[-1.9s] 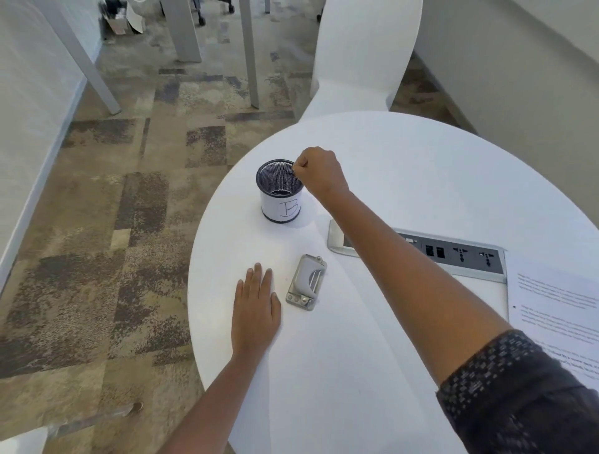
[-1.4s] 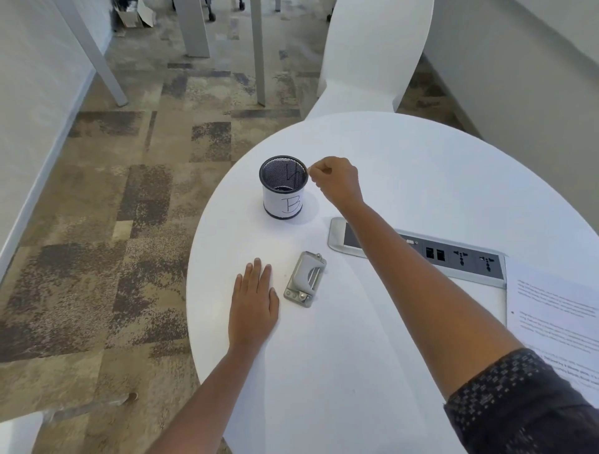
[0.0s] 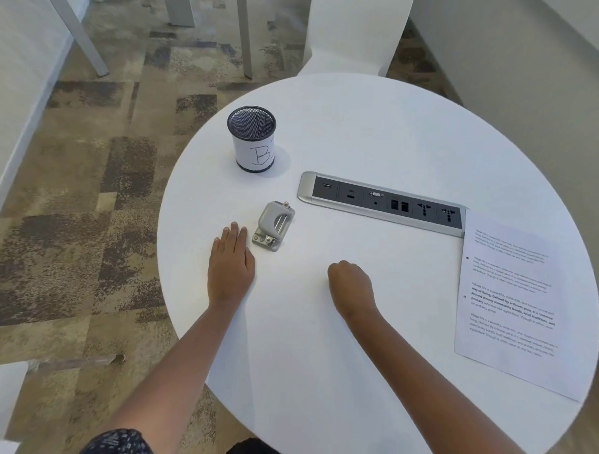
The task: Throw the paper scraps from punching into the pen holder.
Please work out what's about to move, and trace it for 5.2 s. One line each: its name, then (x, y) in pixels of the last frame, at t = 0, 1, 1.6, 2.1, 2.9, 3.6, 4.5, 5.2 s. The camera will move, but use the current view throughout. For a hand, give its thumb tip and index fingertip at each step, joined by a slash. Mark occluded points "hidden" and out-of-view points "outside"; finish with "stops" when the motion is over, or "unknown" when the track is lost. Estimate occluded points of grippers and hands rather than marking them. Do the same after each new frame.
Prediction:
left hand: (244, 251)/(244, 238) (241, 251)/(242, 232) (240, 229)/(241, 217) (240, 229)/(242, 217) (239, 237)/(240, 219) (248, 275)/(247, 253) stops
right hand: (349, 283)/(339, 285) (350, 233)/(348, 238) (274, 112)/(273, 115) (262, 108)/(265, 109) (314, 212)/(311, 220) (328, 333)/(320, 324) (348, 310)/(340, 313) (348, 313)/(347, 314)

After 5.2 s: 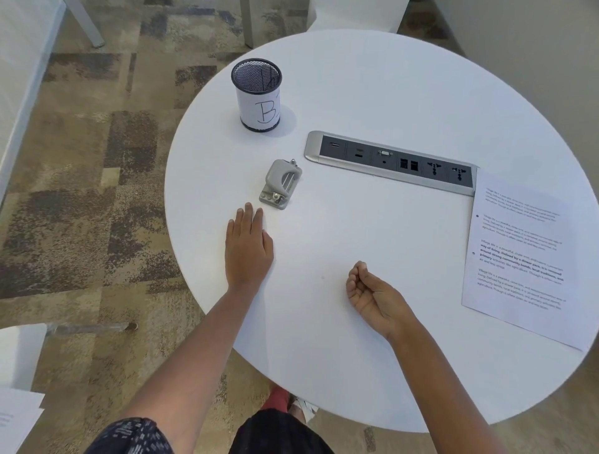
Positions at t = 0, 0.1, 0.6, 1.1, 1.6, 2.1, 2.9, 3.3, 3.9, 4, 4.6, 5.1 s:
tiny white paper scrap: (324, 276) (324, 276) (324, 276) (321, 276) hidden hidden (258, 68) hidden hidden hidden hidden hidden
left hand: (258, 235)/(256, 213) (258, 235)/(256, 213) (258, 234)/(256, 213) (259, 236)/(256, 214) (259, 237)/(257, 216) (253, 220)/(251, 198) (241, 183)/(240, 162) (242, 184)/(241, 164) (243, 197)/(241, 181) (246, 202)/(242, 188) (247, 206)/(249, 197) (255, 180)/(259, 181)
right hand: (357, 266)/(356, 264) (355, 266)/(354, 264) (341, 260)/(337, 262) (327, 275)/(325, 274) (336, 282)/(331, 282) (392, 191)/(380, 193) (268, 52)/(267, 65) (283, 81)/(281, 87) (379, 215)/(373, 218) (386, 228)/(379, 230) (356, 239)/(357, 223) (333, 226)/(335, 209)

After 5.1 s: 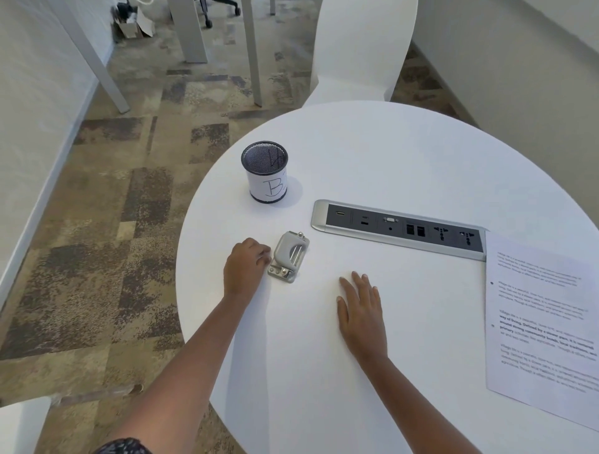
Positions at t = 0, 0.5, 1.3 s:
left hand: (263, 254)/(268, 254) (262, 247)/(266, 252) (258, 138)/(258, 143)

